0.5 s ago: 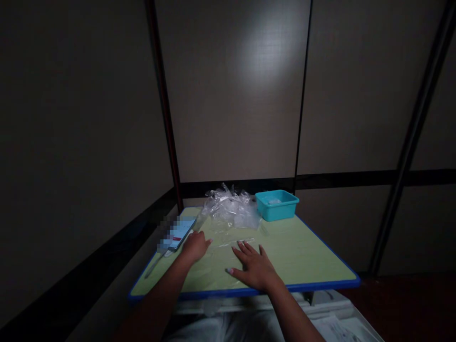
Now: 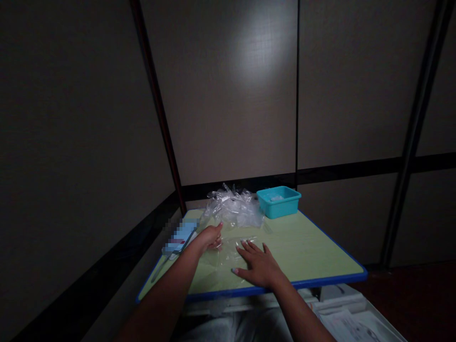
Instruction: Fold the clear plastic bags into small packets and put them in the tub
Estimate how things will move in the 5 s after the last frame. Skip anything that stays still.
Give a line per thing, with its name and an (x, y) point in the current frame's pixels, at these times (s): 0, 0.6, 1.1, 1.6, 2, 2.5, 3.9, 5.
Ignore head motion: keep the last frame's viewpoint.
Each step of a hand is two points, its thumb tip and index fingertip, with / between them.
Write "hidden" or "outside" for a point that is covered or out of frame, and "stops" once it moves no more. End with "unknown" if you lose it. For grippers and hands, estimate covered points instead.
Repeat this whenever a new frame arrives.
clear plastic bag: (227, 256) (229, 259) (226, 260) (229, 256) (231, 254) (231, 254) (231, 254) (243, 251)
left hand: (226, 233)/(224, 232) (215, 234)/(213, 234) (216, 243)/(214, 245) unknown
right hand: (234, 271)/(237, 247) (236, 272)/(237, 247) (236, 268)/(237, 248) (237, 267)/(234, 249) (236, 262)/(240, 242) (236, 264)/(240, 242) (241, 236)/(236, 220) (253, 229)/(246, 228)

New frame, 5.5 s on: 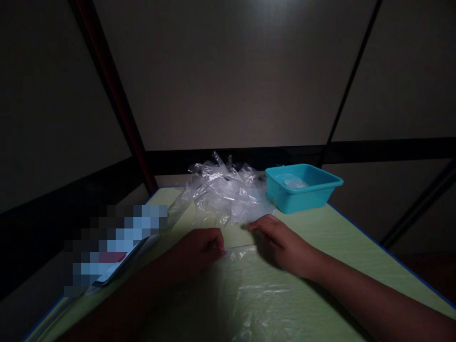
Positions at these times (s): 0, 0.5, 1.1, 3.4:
left hand: (224, 251)/(218, 256) (202, 206)/(225, 234) (205, 208)/(226, 227) (214, 213)/(226, 239)
right hand: (263, 235)/(247, 231) (255, 237)/(244, 236) (260, 216)/(248, 225) outside/(213, 309)

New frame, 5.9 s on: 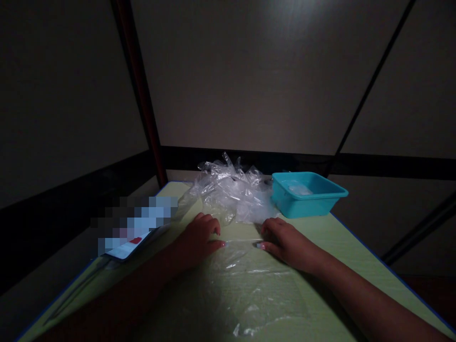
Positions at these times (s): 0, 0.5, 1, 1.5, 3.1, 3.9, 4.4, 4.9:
clear plastic bag: (241, 285) (243, 286) (242, 286) (247, 286) (242, 257) (240, 265) (243, 257) (248, 257)
left hand: (221, 243)/(219, 237) (224, 258)/(216, 245) (225, 256)/(222, 247) (226, 249)/(215, 247) (217, 210)/(211, 230) (207, 205)/(203, 233) (264, 336)/(283, 294) (255, 310)/(251, 253)
right hand: (262, 244)/(265, 238) (259, 245)/(261, 241) (260, 246)/(262, 247) (261, 246)/(262, 249) (272, 233)/(272, 238) (277, 252)/(278, 255) (272, 244)/(274, 248) (266, 229)/(263, 232)

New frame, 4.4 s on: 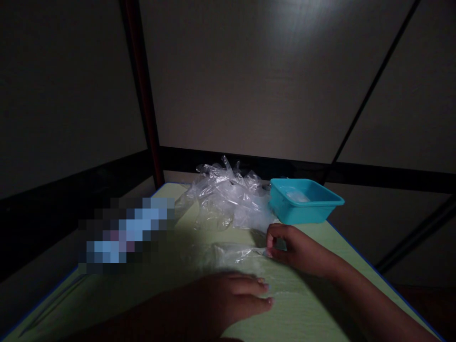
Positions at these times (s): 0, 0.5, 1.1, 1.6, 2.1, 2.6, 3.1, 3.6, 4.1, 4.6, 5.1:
clear plastic bag: (241, 264) (247, 265) (244, 260) (237, 256) (236, 255) (242, 257) (239, 254) (237, 252) (236, 253) (241, 257) (244, 258)
left hand: outside/(281, 304) (251, 321)/(248, 260) (240, 276)/(238, 243) (252, 306)/(258, 282) (254, 338)/(250, 280) (256, 321)/(246, 270) (246, 314)/(242, 264) (242, 316)/(244, 265) (249, 319)/(247, 269) (236, 260)/(238, 260) (237, 281)/(243, 262)
right hand: (270, 251)/(271, 255) (263, 235)/(261, 238) (253, 232)/(250, 227) (253, 230)/(251, 233) (256, 228)/(254, 231) (260, 232)/(257, 234) (254, 250)/(253, 255) (259, 261)/(257, 263) (267, 269)/(256, 266) (266, 273)/(253, 267) (273, 272)/(261, 270)

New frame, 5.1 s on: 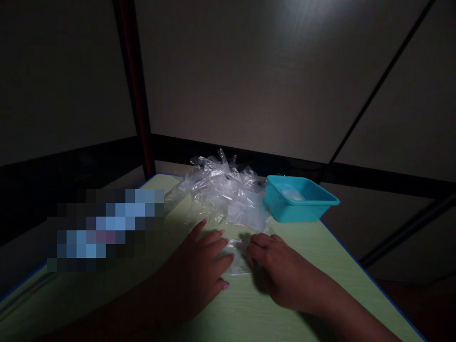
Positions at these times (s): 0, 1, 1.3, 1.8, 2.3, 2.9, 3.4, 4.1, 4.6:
clear plastic bag: (237, 256) (237, 257) (232, 256) (228, 254) (227, 257) (229, 254) (236, 255) (229, 259) (227, 256)
left hand: (227, 280)/(235, 261) (209, 249)/(223, 249) (204, 247)/(221, 234) (197, 231)/(202, 232) (204, 245)/(218, 232) (196, 228)/(198, 228) (229, 264)/(243, 239) (218, 243)/(215, 240) (214, 231)/(204, 235)
right hand: (265, 272)/(253, 269) (255, 238)/(260, 247) (253, 235)/(252, 240) (240, 271)/(229, 240) (242, 264)/(235, 230) (236, 273)/(226, 240) (234, 276)/(232, 233) (232, 280)/(232, 232) unknown

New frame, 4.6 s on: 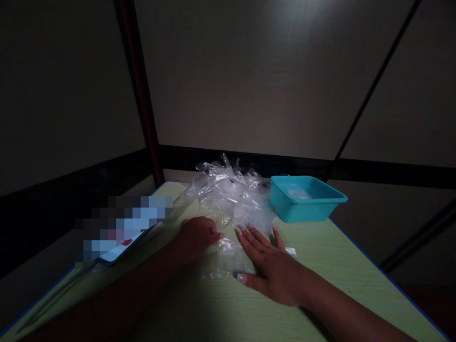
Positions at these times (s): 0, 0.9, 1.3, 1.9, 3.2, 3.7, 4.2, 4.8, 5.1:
left hand: (221, 233)/(212, 238) (257, 299)/(260, 245) (252, 294)/(246, 245) (245, 291)/(229, 242) (232, 260)/(239, 232) (231, 271)/(247, 243) (228, 258)/(237, 228) (188, 198)/(227, 202) (184, 196)/(228, 202)

